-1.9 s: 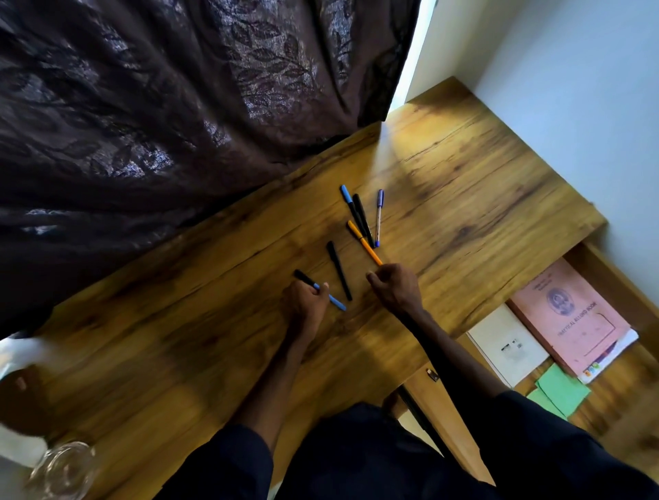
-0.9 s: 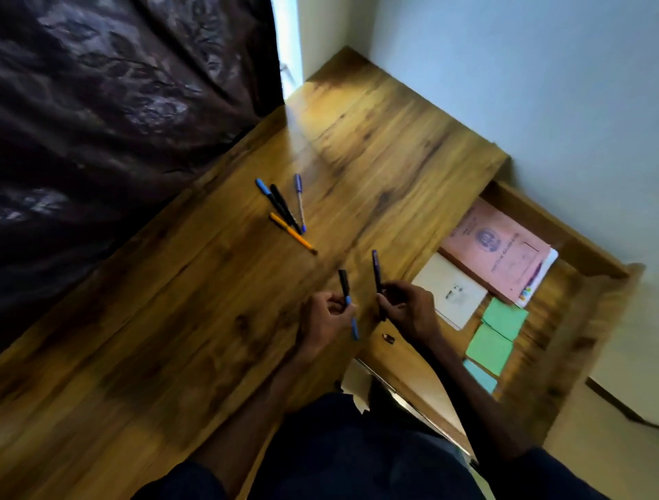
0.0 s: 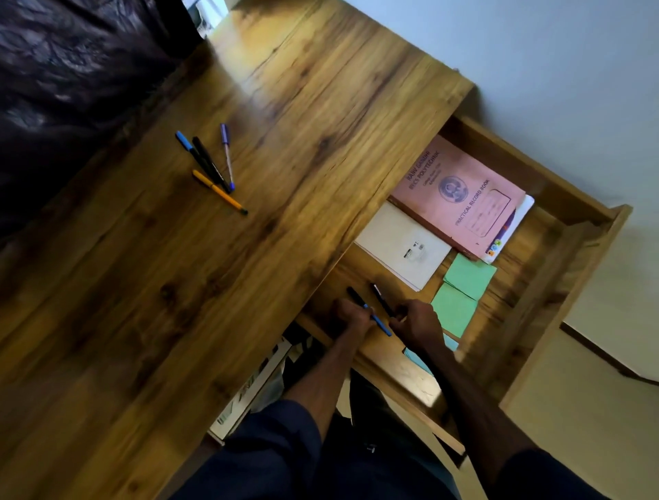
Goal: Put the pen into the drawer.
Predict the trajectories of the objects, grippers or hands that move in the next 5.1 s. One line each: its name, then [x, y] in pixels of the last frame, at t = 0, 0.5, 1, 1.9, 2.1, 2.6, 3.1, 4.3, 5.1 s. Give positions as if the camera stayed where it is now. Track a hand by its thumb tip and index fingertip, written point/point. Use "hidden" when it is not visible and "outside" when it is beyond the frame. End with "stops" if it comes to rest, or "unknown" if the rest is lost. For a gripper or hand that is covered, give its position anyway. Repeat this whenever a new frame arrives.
black pen: [388, 307] [374, 306] stops
orange pen: [220, 192] [220, 192] [220, 192] [220, 192] [220, 192] [220, 192] [220, 192] [219, 191] [218, 208]
black pen: [211, 163] [211, 163] [211, 163] [211, 163] [211, 163] [211, 163] [211, 163] [211, 163] [219, 184]
left hand: [370, 309]/[356, 311] [375, 317]/[352, 314] [361, 312]/[359, 314] [369, 314]/[362, 312] [368, 313]/[358, 310] [371, 315]/[354, 311] [370, 311]/[366, 310] [218, 182]/[211, 200] [235, 217]/[220, 224]
right hand: [393, 322]/[394, 321] [379, 315]/[382, 316] [378, 310]/[382, 312] [378, 314]/[376, 314] [376, 314]/[375, 313] [377, 313]/[375, 313] [379, 310]/[379, 310] [247, 187]/[244, 183] [210, 171]/[219, 167]

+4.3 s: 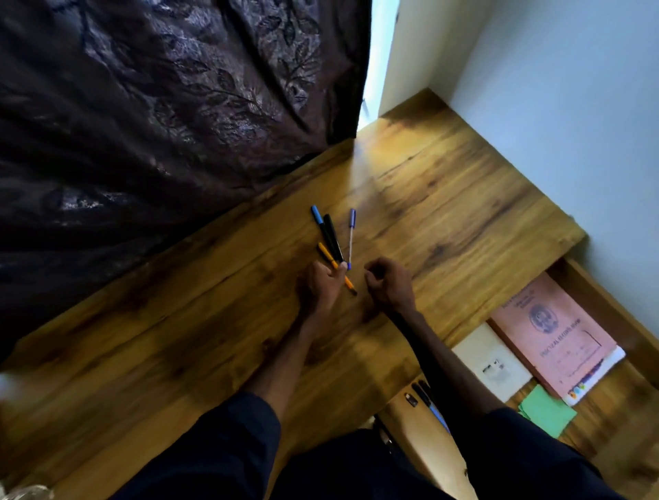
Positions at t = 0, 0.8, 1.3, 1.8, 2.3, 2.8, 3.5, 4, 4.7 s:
orange pen: [338, 268] [331, 282] [350, 302] [449, 379] [446, 393] [445, 404] stops
black pen: [334, 238] [336, 259] [377, 289] [476, 385] [467, 416] [456, 407] [457, 405] [451, 399] [449, 396]
left hand: [345, 264]/[331, 275] [346, 295]/[331, 298] [371, 317]/[351, 299] [467, 395]/[455, 391] [463, 409]/[458, 410] [437, 407]/[436, 407] [428, 402]/[421, 394] stops
right hand: [370, 276]/[367, 270] [337, 250]/[344, 248] [373, 288]/[382, 289] [476, 386]/[480, 382] [468, 424]/[473, 420] [461, 423]/[461, 415] [462, 415]/[460, 405] [459, 406]/[455, 395] [455, 398]/[456, 395]

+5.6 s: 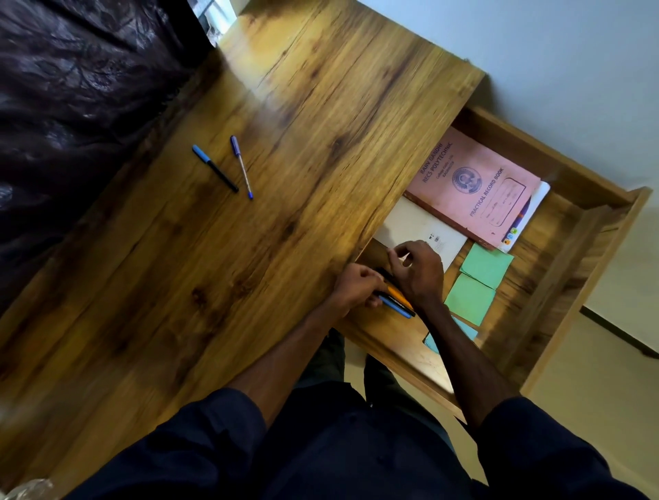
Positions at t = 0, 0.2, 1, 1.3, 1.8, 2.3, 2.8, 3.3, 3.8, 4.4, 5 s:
black pen with light blue cap: [215, 168] [215, 168] [215, 168] [214, 168] [256, 181] [376, 243] [404, 267] [404, 280] stops
clear pen with dark blue cap: [242, 167] [242, 167] [242, 167] [240, 166] [293, 179] [410, 244] [424, 281] [428, 282] [419, 275] [412, 275] [409, 277]
left hand: [381, 281]/[380, 280] [363, 257]/[365, 254] [214, 199]/[219, 198] [203, 170]/[205, 178] [259, 185]/[252, 190] [379, 248]/[373, 243] [409, 276]/[401, 272] [381, 290]/[383, 281] [382, 287]/[383, 281] [379, 289]/[381, 285] [377, 286]/[380, 284]
right hand: [391, 251]/[396, 256] [384, 230]/[389, 237] [252, 180]/[260, 182] [239, 170]/[250, 168] [293, 183]/[292, 185] [410, 249]/[405, 240] [413, 285]/[413, 280] [418, 294]/[419, 292] [423, 289]/[422, 276] [422, 282]/[415, 277] [421, 284]/[413, 278]

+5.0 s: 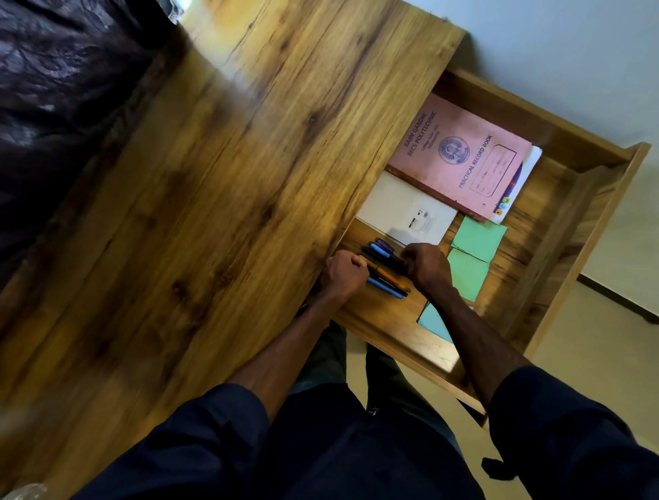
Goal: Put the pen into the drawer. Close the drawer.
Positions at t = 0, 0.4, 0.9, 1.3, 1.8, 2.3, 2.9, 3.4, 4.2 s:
wooden drawer: [470, 247] [470, 247] [470, 247] [470, 247] [470, 247] [459, 249] [441, 235] [382, 205] [379, 189]
left hand: [364, 267]/[367, 265] [373, 270]/[374, 265] [422, 291]/[422, 285] [494, 327]/[500, 332] [595, 343]/[586, 339] [575, 321]/[569, 341] [516, 292]/[509, 289] [415, 237]/[413, 233] [373, 222]/[358, 209]
right hand: [411, 262]/[403, 257] [423, 259]/[412, 253] [456, 277]/[452, 269] [520, 301]/[512, 293] [603, 313]/[601, 311] [582, 294]/[580, 296] [549, 260]/[547, 260] [447, 201]/[446, 199] [397, 175]/[388, 168]

